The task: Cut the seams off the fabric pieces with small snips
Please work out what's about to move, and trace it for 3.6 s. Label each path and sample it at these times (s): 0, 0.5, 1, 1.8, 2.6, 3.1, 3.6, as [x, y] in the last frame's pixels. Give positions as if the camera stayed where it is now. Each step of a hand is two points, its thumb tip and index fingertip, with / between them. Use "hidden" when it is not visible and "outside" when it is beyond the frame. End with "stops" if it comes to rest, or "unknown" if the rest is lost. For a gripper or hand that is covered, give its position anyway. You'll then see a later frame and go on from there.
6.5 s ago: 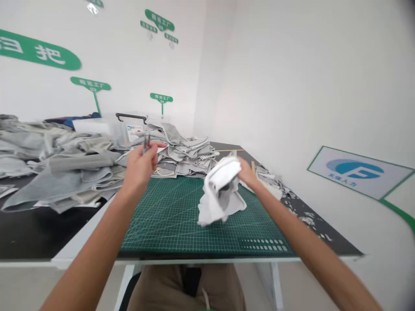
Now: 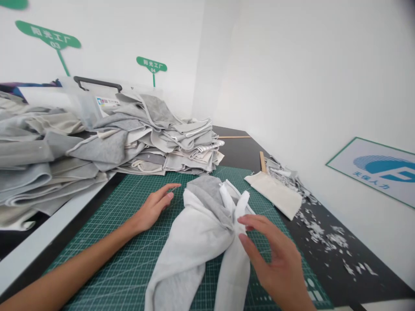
bundle of white and grey fabric: [207, 229] [207, 229] [209, 227] [209, 221] [220, 229] [218, 228] [219, 236]
small blue thread snips: hidden hidden [174, 214] [175, 214] [224, 200] [211, 198] hidden
left hand: [173, 192]/[179, 186] [178, 198]/[186, 198] [185, 213]/[192, 207] [181, 217]/[190, 208] [228, 208]/[240, 192] [214, 207]/[217, 190] unknown
right hand: [244, 236]/[241, 222] [225, 243]/[222, 210] [233, 199]/[225, 198] [232, 194]/[229, 188] [232, 204]/[230, 201] [226, 206]/[227, 201] [225, 208]/[227, 201]

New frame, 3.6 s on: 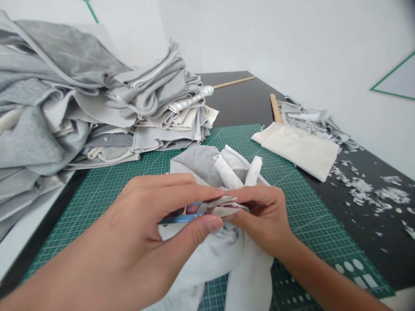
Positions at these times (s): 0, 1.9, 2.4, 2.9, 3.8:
right hand: [217, 212]/[218, 203] [216, 218]/[219, 209] [215, 223]/[219, 211] [215, 224]/[217, 213] [215, 232]/[218, 218]

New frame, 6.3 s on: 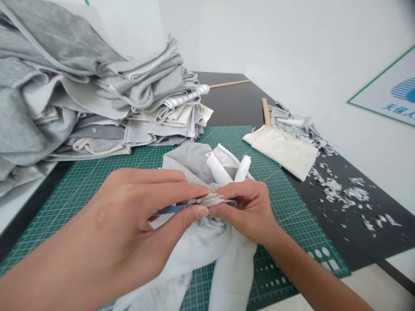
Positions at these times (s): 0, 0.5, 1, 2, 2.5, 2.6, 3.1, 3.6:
small blue thread snips: hidden [186, 207] [181, 208] [183, 206] [178, 202] stops
right hand: [206, 209]/[205, 205] [206, 211]/[204, 204] [205, 209]/[204, 205] [202, 216]/[203, 208] [201, 214]/[203, 210] [201, 212]/[204, 211] [201, 211]/[206, 213] [198, 216]/[205, 210]

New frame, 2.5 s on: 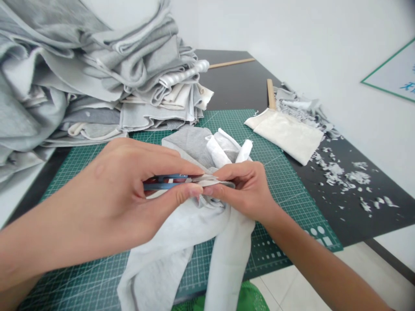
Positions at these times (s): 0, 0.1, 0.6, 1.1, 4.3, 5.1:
bundle of white and grey fabric: [207, 212] [207, 211] [206, 210] [206, 210] [205, 209] [196, 200]
small blue thread snips: [176, 181] [177, 181] [178, 179] [179, 180] [194, 176] hidden
right hand: [201, 194]/[202, 190] [201, 192]/[203, 191] [200, 191]/[205, 193] [198, 195]/[204, 190] [215, 190]/[210, 189] [215, 187]/[211, 180]

